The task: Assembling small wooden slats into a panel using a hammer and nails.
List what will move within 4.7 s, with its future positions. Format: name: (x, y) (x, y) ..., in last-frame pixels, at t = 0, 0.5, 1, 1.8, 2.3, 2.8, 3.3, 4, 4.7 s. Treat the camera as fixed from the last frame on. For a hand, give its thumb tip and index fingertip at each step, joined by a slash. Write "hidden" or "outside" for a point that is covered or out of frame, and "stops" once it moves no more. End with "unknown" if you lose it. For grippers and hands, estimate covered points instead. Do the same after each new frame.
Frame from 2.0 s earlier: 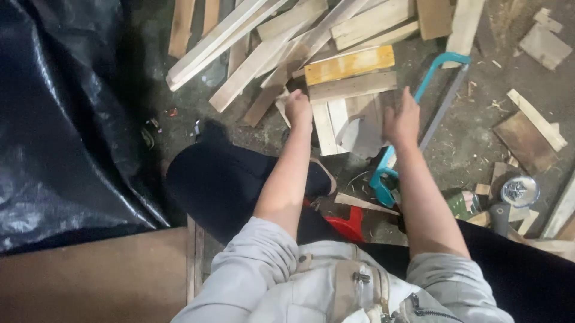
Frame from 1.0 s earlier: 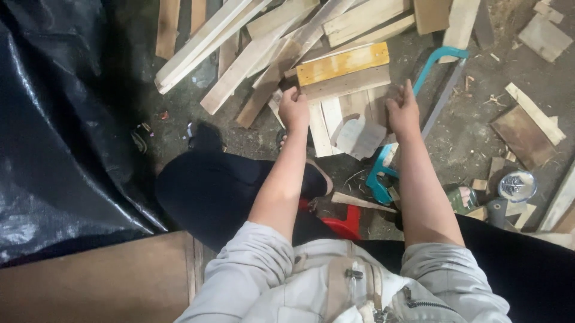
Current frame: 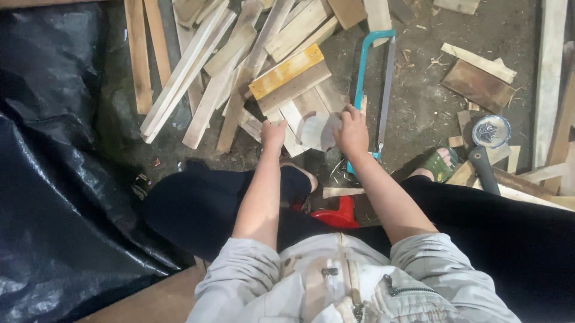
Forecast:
sandpaper piece with pale backing: (319, 131) (319, 133) (311, 133) (315, 139) (310, 137) (413, 126) (423, 136) (437, 150) (437, 150)
narrow dark brown slat: (234, 109) (234, 109) (233, 107) (221, 99) (224, 93) stops
left hand: (285, 120)/(269, 122) (281, 118)/(270, 123) (232, 103)/(225, 106) (227, 103)/(222, 105) (188, 70)/(174, 48) (283, 184)/(280, 158) (305, 188)/(307, 156) (302, 193)/(308, 159) (325, 187)/(330, 154)
right hand: (335, 130)/(342, 118) (344, 125)/(353, 109) (319, 159)/(313, 125) (329, 152)/(319, 128) (321, 150)/(314, 128) (398, 133)/(420, 124) (406, 142)/(433, 128) outside (476, 184)/(495, 184)

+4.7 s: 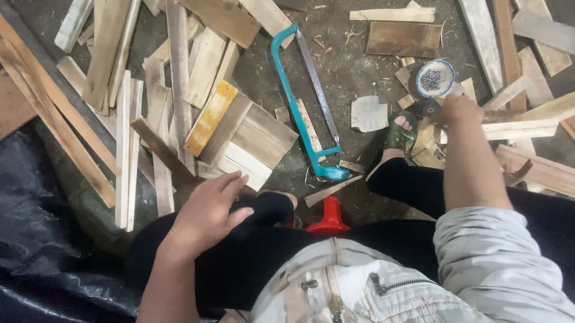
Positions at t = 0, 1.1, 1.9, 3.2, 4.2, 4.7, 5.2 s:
sandpaper piece with pale backing: (368, 114) (372, 94) (320, 108) (224, 160) stops
wide brown slat: (223, 15) (223, 15) (223, 15) outside (242, 128) (234, 129) (237, 129)
left hand: (246, 213)/(241, 180) (238, 209)/(234, 177) (230, 225)/(225, 192) (214, 276)/(206, 233) (213, 229)/(207, 200) (150, 223)/(136, 196) (212, 151)/(211, 156)
right hand: (432, 122)/(451, 113) (379, 119)/(377, 118) (337, 94)/(336, 83) (267, 16)/(264, 8) (265, 97)/(260, 86) (256, 101)/(254, 89) (260, 98)/(256, 87)

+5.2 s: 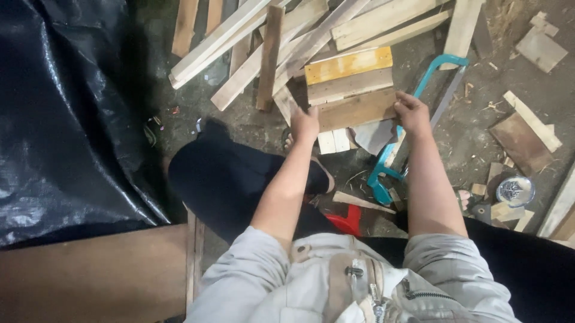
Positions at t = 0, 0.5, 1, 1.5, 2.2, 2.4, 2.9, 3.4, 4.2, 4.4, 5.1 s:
sandpaper piece with pale backing: (374, 136) (374, 136) (374, 136) (397, 143) (434, 171) (461, 174) stops
wide brown slat: (355, 110) (355, 109) (358, 107) (357, 111) (365, 112) (385, 109) stops
left hand: (316, 109)/(306, 110) (311, 113)/(310, 108) (311, 110)/(309, 106) (311, 110)/(308, 106) (316, 107)/(306, 92) (367, 127)/(361, 97) (365, 145)/(353, 105) stops
right hand: (397, 104)/(400, 93) (401, 104)/(408, 93) (409, 135)/(409, 132) (408, 139)/(410, 136) (440, 184)/(441, 181) (446, 187)/(446, 186) (525, 203)/(517, 214) (506, 197)/(505, 195) (493, 200)/(502, 201) (502, 197)/(505, 201) (555, 191)/(545, 186)

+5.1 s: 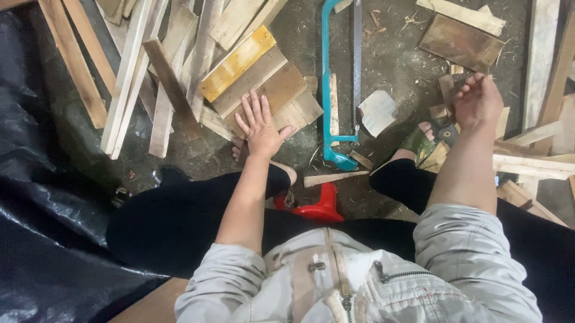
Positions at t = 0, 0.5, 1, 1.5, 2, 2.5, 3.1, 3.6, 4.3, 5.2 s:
left hand: (294, 128)/(260, 97) (298, 122)/(269, 93) (285, 95)/(282, 96) (276, 71)/(272, 68) (271, 67)/(273, 67) (281, 70)/(280, 66) (285, 70)/(282, 65) (284, 72)/(276, 62) (284, 71)/(280, 64) (281, 78)/(281, 75)
right hand: (492, 75)/(479, 76) (418, 57)/(422, 59) (280, 90)/(285, 92) (324, 78)/(323, 72) (289, 102)/(281, 84) (286, 75)/(285, 62) (287, 69)/(286, 66) (291, 60)/(288, 60) (283, 63)/(284, 63) (543, 17)/outside

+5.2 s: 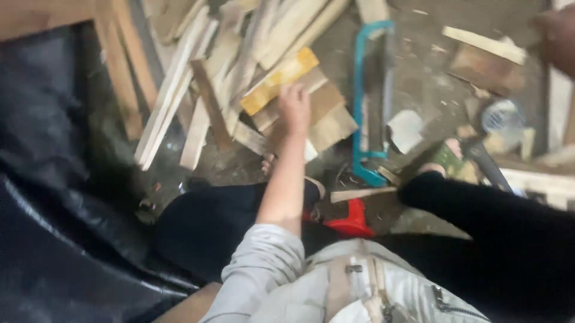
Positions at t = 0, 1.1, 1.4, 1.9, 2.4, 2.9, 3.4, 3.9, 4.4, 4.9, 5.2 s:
claw hammer: (489, 169) hidden hidden hidden (316, 69) (315, 72) (331, 83) (337, 85) (321, 85) (325, 75) (336, 79)
left hand: (304, 92)/(304, 89) (291, 113)/(274, 95) (302, 107)/(272, 83) (304, 105)/(273, 78) stops
right hand: (535, 51)/(536, 33) (450, 125)/(439, 128) (425, 108)/(421, 110) (377, 86)/(380, 85) (327, 89)/(332, 81) (322, 86)/(327, 82) (331, 95)/(339, 94) (331, 95)/(336, 86) (323, 97)/(326, 93) (334, 94)/(332, 84) (329, 92)/(329, 80)

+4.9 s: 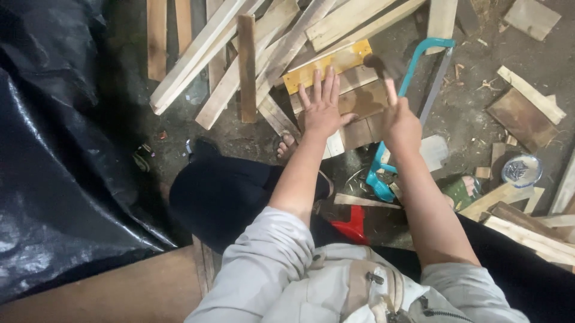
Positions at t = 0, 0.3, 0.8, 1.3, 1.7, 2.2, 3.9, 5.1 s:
claw hammer: (391, 91) (405, 99) (385, 96) (384, 89) (383, 93) (390, 91) (432, 157) (432, 157)
small bowl of nails: (521, 170) (521, 170) (521, 170) (521, 170) (521, 170) (521, 170) (514, 174) (475, 141)
left hand: (354, 116)/(335, 76) (356, 115)/(336, 76) (354, 116)/(335, 78) (354, 116)/(336, 77) (355, 116)/(337, 78) (354, 117)/(335, 80) (342, 122)/(328, 82) (344, 123)/(330, 82)
right hand: (393, 113)/(396, 102) (393, 110)/(398, 98) (379, 107)/(383, 106) (385, 103)/(394, 107) (386, 107)/(394, 111) (383, 101)/(392, 104) (498, 182)/(481, 178) (463, 147)/(454, 148)

